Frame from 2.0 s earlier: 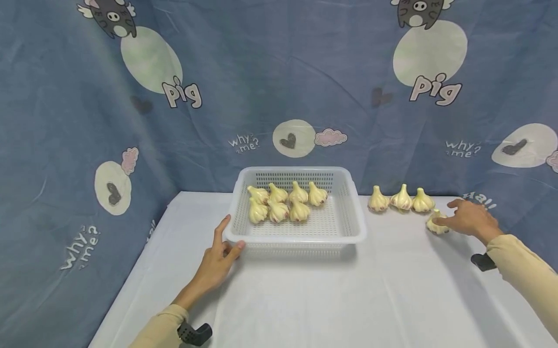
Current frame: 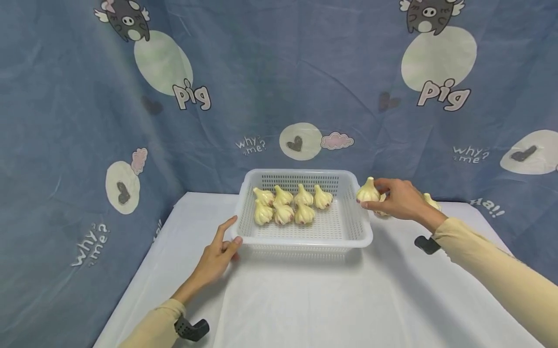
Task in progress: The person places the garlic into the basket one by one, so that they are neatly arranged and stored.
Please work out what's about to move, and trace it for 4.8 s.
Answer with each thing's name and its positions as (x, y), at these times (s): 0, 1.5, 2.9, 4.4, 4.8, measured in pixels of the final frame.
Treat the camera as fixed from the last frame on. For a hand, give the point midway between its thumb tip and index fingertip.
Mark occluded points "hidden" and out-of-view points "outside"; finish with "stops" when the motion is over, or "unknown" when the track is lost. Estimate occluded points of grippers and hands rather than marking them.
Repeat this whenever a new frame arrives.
pale yellow garlic bulb: (369, 193) (328, 211) (324, 214) stops
right hand: (356, 195) (323, 212) (321, 215) (319, 205) (346, 186)

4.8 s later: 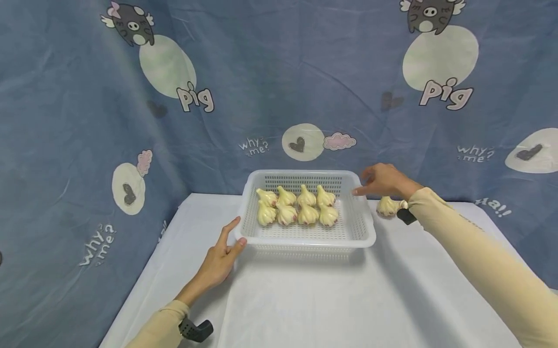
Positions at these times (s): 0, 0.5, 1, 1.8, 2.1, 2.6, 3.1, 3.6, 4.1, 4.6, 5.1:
pale yellow garlic bulb: (387, 206) (387, 206) (386, 204) (383, 205) (384, 205) (384, 205) (386, 195) (374, 181) (344, 184) (312, 201) (291, 217)
right hand: (348, 186) (383, 194) (381, 202) (376, 207) (375, 206) (377, 206) (378, 198) (365, 184) (336, 188) (307, 203) (287, 217)

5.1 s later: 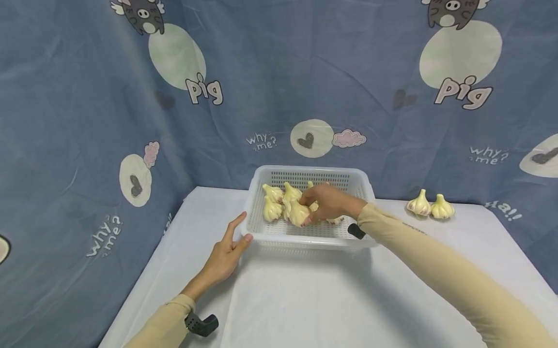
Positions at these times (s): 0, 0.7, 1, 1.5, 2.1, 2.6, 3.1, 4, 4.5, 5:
pale yellow garlic bulb: (299, 215) (278, 222) (273, 223) (273, 226) stops
right hand: (294, 214) (273, 221) (270, 223) (270, 228) (268, 224) (289, 199) (351, 172) (405, 204) (406, 201) (408, 200)

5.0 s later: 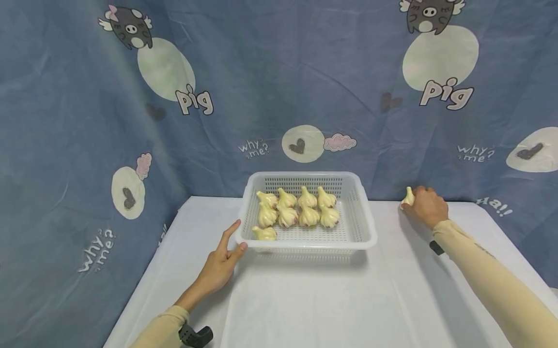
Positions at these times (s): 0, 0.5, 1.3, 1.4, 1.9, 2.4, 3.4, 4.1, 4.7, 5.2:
pale yellow garlic bulb: (408, 199) (409, 199) (400, 190) (397, 184) (360, 176) (316, 194) (292, 226) (289, 232) stops
right hand: (400, 201) (400, 200) (389, 189) (386, 184) (350, 176) (306, 195) (285, 226) (284, 234) (283, 233) (288, 226)

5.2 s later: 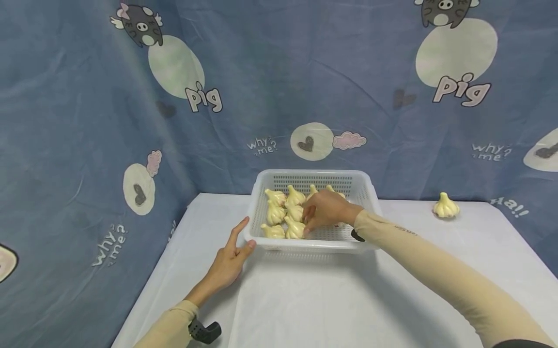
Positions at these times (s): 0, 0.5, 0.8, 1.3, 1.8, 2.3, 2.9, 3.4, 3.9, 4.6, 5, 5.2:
pale yellow garlic bulb: (446, 207) (446, 207) (446, 207) (446, 207) (446, 205) (445, 206) (445, 207) (445, 204) (433, 195) (393, 188) (367, 195) (357, 200)
right hand: (296, 225) (330, 199) (374, 182) (437, 190) (437, 201) (437, 203) (435, 207) (435, 208) (420, 196) (379, 191) (354, 198) (345, 202)

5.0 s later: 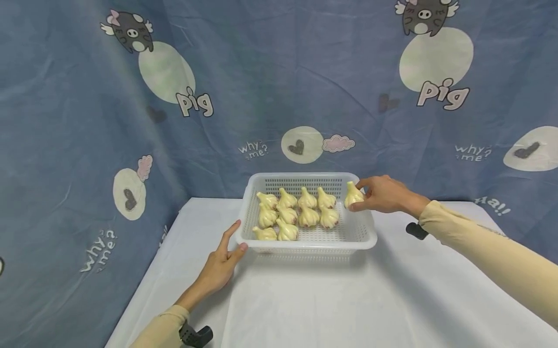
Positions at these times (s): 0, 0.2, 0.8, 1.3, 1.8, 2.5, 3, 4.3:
pale yellow garlic bulb: (354, 196) (345, 201) (322, 225) (314, 229) (312, 231) (310, 232) (307, 233) (305, 233)
right hand: (343, 199) (334, 203) (312, 225) (306, 230) (308, 232) (308, 232) (306, 235) (307, 238)

